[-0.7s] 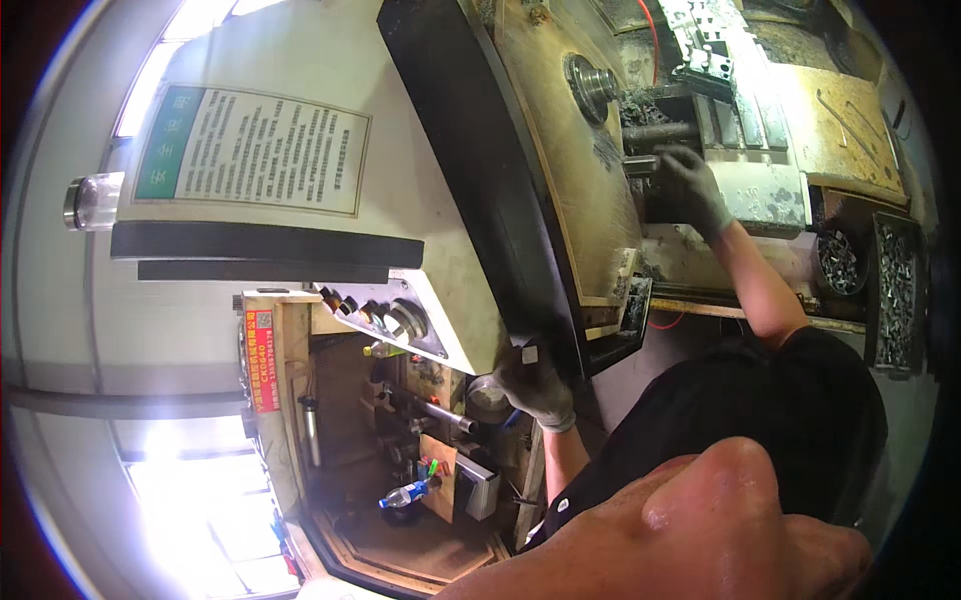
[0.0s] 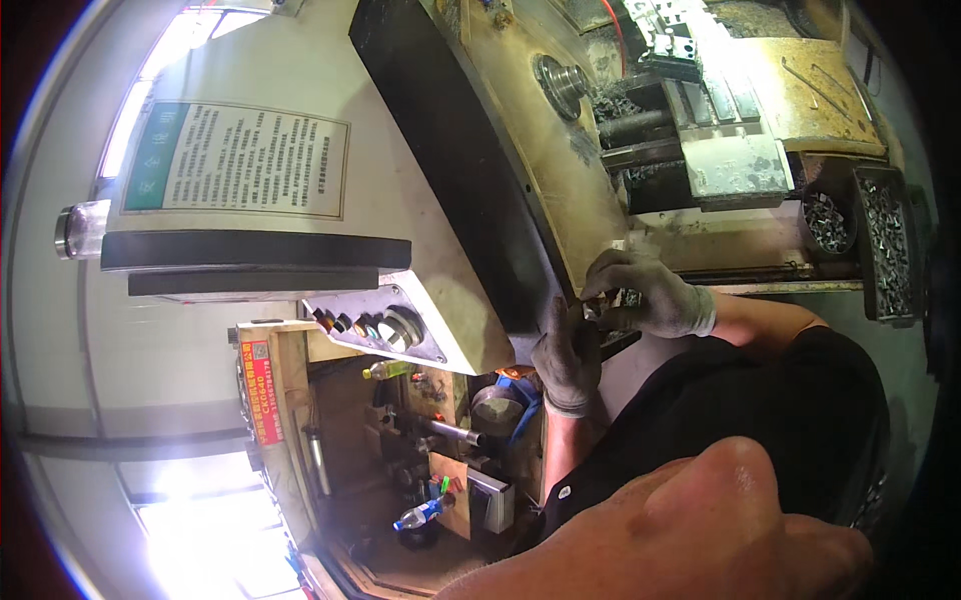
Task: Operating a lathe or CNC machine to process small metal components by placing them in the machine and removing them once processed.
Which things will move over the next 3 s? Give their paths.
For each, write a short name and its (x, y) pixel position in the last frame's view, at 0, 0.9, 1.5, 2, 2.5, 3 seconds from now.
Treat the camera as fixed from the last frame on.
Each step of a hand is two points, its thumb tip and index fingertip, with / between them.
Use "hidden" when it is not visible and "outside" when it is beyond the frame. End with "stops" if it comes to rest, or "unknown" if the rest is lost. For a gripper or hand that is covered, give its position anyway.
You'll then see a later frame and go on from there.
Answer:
small metal workpiece: (596, 304) (594, 90) (583, 85) stops
left hand: (580, 324)/(550, 296) (573, 325)/(546, 313) (572, 323)/(560, 314) (507, 393)/(494, 391) (376, 339)/(359, 325) (373, 347)/(355, 336)
right hand: (600, 320)/(591, 300) (596, 76)/(598, 77) (579, 88)/(585, 81) (584, 80)/(589, 72) (590, 79)/(594, 68) (583, 84)/(589, 78)

